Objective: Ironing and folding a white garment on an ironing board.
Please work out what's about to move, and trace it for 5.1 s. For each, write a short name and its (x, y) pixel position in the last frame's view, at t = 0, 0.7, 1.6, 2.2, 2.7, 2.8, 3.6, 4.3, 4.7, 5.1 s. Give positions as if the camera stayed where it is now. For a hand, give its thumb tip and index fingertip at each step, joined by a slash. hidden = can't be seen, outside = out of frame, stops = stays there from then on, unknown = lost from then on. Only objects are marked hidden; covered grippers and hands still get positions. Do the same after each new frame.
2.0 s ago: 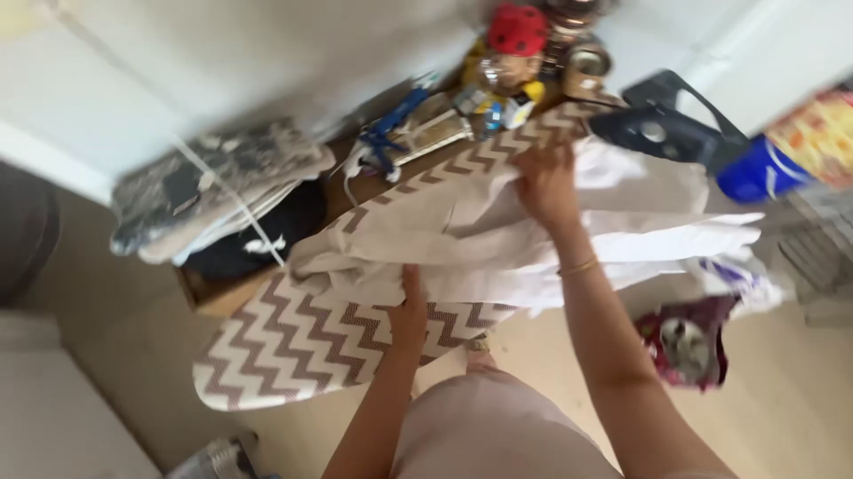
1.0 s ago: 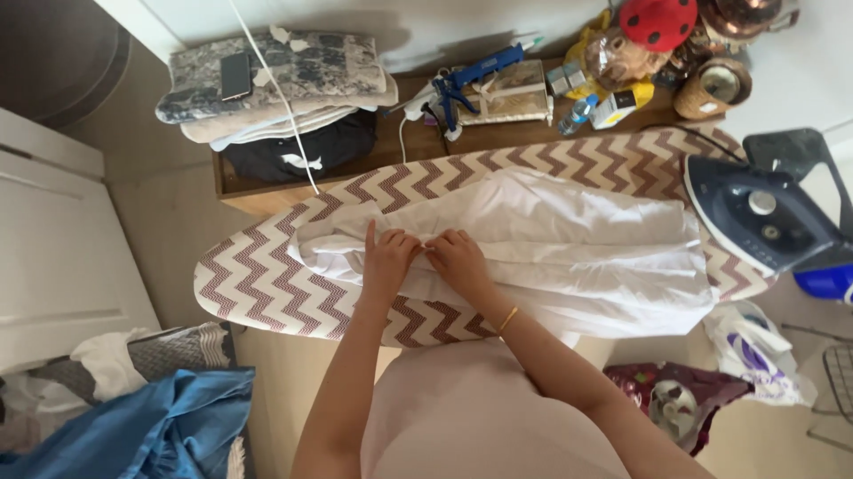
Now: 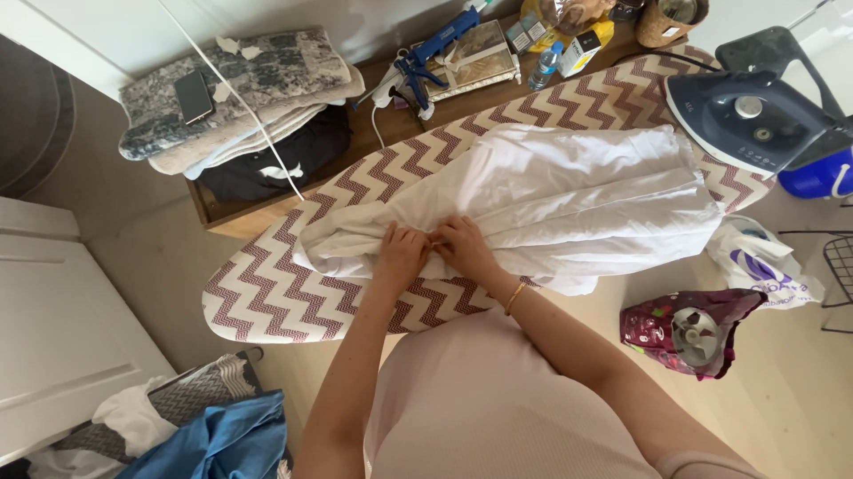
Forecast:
white button-up shirt: (513, 209) (531, 209) (529, 204) (526, 204) (519, 204) (521, 204) (514, 206) (530, 205) (519, 207) (521, 208)
left hand: (428, 247)/(424, 243) (467, 238)/(465, 229) (479, 237)/(474, 233) (503, 234)/(502, 220) (520, 232)/(523, 216) (522, 229)/(523, 216) (514, 233)/(514, 223) (556, 222)/(558, 209) (563, 219)/(560, 215) (560, 227)/(563, 215)
right hand: (436, 247)/(434, 239) (482, 237)/(481, 227) (491, 236)/(489, 227) (516, 235)/(514, 216) (536, 231)/(532, 217) (536, 231)/(531, 217) (534, 234)/(532, 219) (579, 221)/(573, 206) (584, 223)/(578, 207) (584, 225)/(578, 212)

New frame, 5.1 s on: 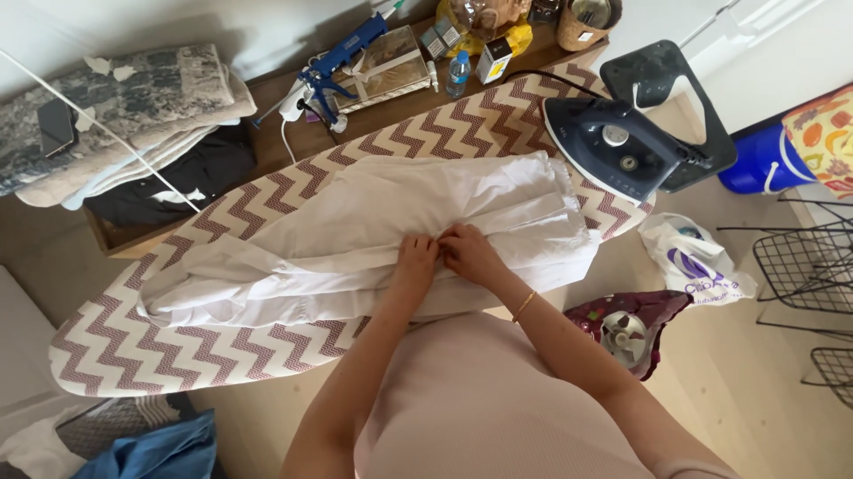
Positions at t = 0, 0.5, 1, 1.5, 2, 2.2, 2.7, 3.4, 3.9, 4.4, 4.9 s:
white button-up shirt: (386, 242) (383, 243) (383, 247) (383, 246) (386, 244) (383, 245) (385, 246) (382, 249) (378, 252) (370, 264) (375, 269)
left hand: (431, 258)/(434, 245) (435, 258)/(431, 253) (433, 254)/(430, 252) (469, 247)/(474, 235) (470, 247)/(472, 235) (467, 243)/(467, 235) (474, 238)/(470, 237) (470, 237)/(470, 225) (388, 256)/(380, 244) (288, 305)/(276, 295) (239, 333)/(225, 321)
right hand: (448, 257)/(441, 245) (451, 257)/(445, 247) (456, 258)/(451, 243) (480, 251)/(480, 230) (483, 250)/(482, 231) (483, 251)/(482, 234) (485, 246)/(482, 234) (485, 235)/(486, 230) (418, 251)/(408, 236) (331, 287)/(322, 258) (337, 293)/(340, 286)

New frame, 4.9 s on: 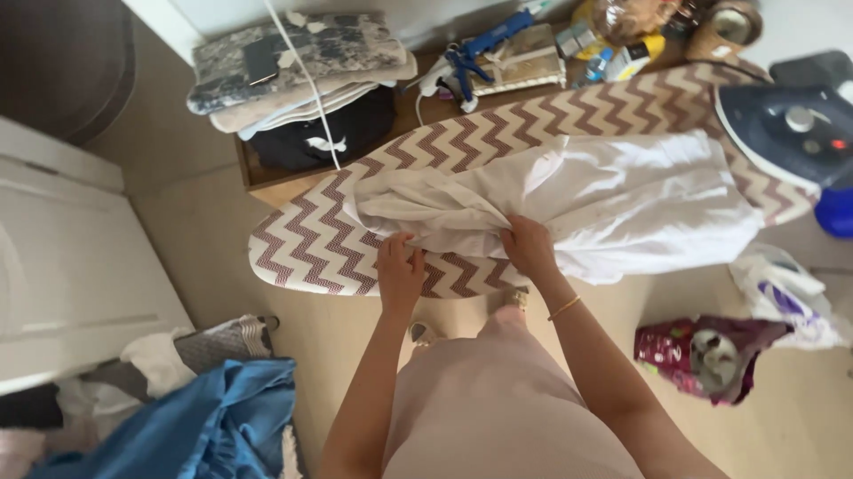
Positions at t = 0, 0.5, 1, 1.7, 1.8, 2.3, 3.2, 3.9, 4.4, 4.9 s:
white button-up shirt: (560, 206) (554, 238) (545, 359) (450, 455) (448, 442) (427, 377) (270, 310) (300, 202) (368, 210) (359, 221)
left hand: (417, 249)/(409, 235) (421, 262)/(414, 247) (469, 354)/(465, 355) (453, 435)/(448, 436) (429, 430)/(423, 431) (332, 392)/(324, 389) (243, 326)/(233, 329) (331, 281)/(315, 267) (424, 242)/(397, 229) (295, 245)/(291, 243)
right hand: (504, 230)/(505, 225) (506, 298)/(513, 293) (509, 434)/(514, 411) (482, 417)/(481, 396) (473, 408)/(472, 395) (513, 320)/(505, 301) (288, 254)/(286, 241) (393, 150)/(375, 133) (480, 147)/(472, 116) (371, 158)/(366, 149)

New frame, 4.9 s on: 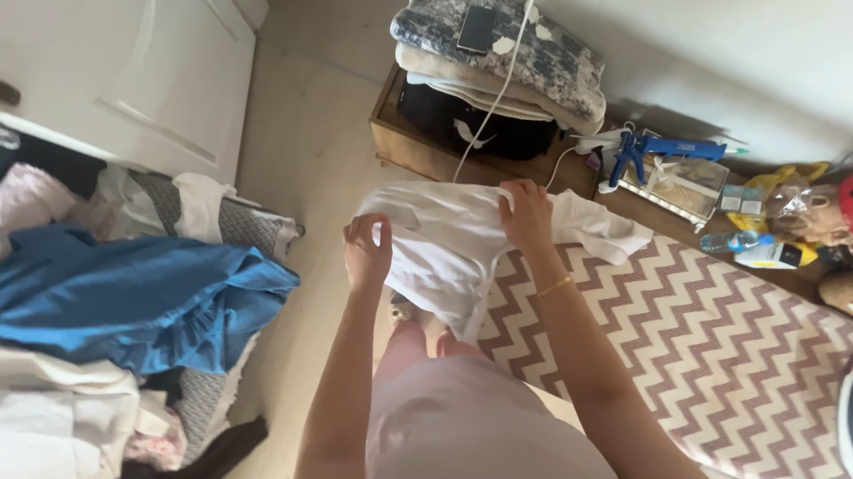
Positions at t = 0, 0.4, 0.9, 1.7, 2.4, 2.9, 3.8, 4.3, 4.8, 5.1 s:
white button-up shirt: (453, 242) (442, 231) (439, 230) (462, 231) (466, 236) (480, 231) (460, 230) (468, 230) (473, 221) (473, 221)
left hand: (386, 223)/(385, 219) (389, 189)/(389, 186) (386, 184)/(381, 188) (425, 157)/(426, 142) (365, 226)/(356, 224) (342, 230)/(341, 232) (366, 237)/(358, 230) (409, 252)/(388, 214) (499, 272)/(502, 235) (615, 344)/(633, 313)
right hand: (505, 196)/(506, 184) (485, 183)/(488, 184) (499, 180)/(503, 181) (492, 250)/(526, 250) (601, 228)/(591, 243) (550, 299)/(533, 311) (471, 248)/(467, 238) (459, 259)/(508, 233) (513, 270)/(542, 251) (637, 352)/(674, 343)

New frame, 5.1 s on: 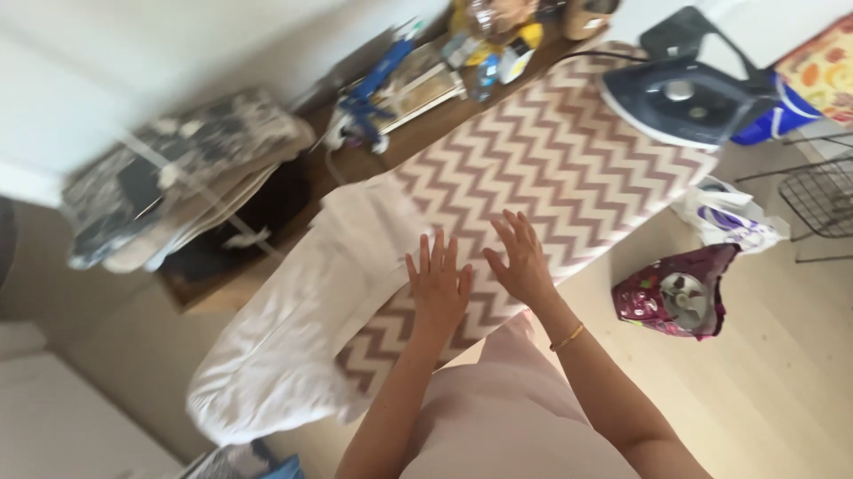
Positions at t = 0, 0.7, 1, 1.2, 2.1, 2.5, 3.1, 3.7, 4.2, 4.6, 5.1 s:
white button-up shirt: (307, 313) (307, 313) (307, 313) (307, 313) (307, 313) (298, 355) (331, 317) (320, 301) (318, 328) (306, 341) (312, 352)
dark blue steam iron: (680, 101) (663, 146) (665, 152) (631, 114) (335, 308) (345, 331) (287, 382) (299, 393) (282, 394) (295, 405) (288, 382)
left hand: (467, 267)/(451, 237) (683, 176)/(671, 149) (660, 172)/(647, 146) (604, 175)/(584, 151) (385, 363)/(354, 365) (374, 377)/(360, 375) (376, 379)/(366, 380) (275, 415)/(291, 386) (275, 432)/(289, 420) (275, 440)/(288, 435) (274, 439)/(284, 430)
right hand: (487, 252)/(495, 221) (702, 145)/(716, 119) (684, 131)/(700, 119) (649, 108)/(659, 82) (336, 323)/(321, 287) (347, 356)/(324, 326) (263, 415)/(264, 374) (285, 416)/(272, 382) (277, 406)/(265, 375) (302, 415)/(280, 384) (280, 387)/(273, 350)

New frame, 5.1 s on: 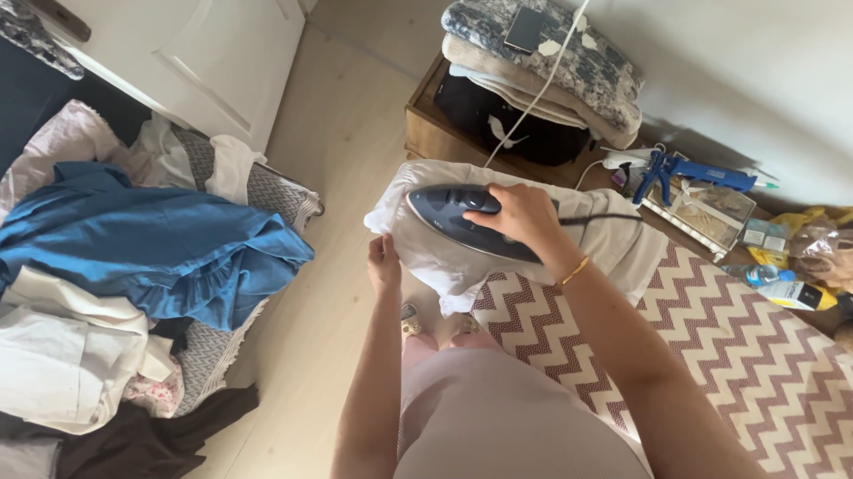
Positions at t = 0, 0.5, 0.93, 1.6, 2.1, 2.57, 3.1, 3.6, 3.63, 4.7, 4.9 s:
white button-up shirt: (493, 229) (495, 217) (495, 217) (528, 219) (517, 219) (431, 228) (410, 246) (452, 275) (454, 278) (498, 268) (530, 289)
dark blue steam iron: (480, 221) (499, 232) (633, 248) (740, 368) (751, 358) stops
left hand: (387, 234)/(391, 239) (389, 234)/(380, 234) (463, 216)/(451, 205) (593, 270)/(597, 260) (506, 257)/(516, 235) (388, 244)/(389, 234) (430, 206)/(440, 197) (450, 222)/(448, 224) (449, 223)/(446, 224) (465, 159)/(471, 161) (512, 189)/(523, 189)
right hand: (468, 217)/(492, 197) (490, 249)/(500, 217) (633, 251)/(663, 236) (752, 349)/(775, 361) (552, 241)/(543, 241) (425, 161)/(426, 161) (449, 250)/(458, 248) (491, 305)/(497, 299) (493, 316)/(497, 309) (597, 321)/(594, 298) (654, 341)/(668, 351)

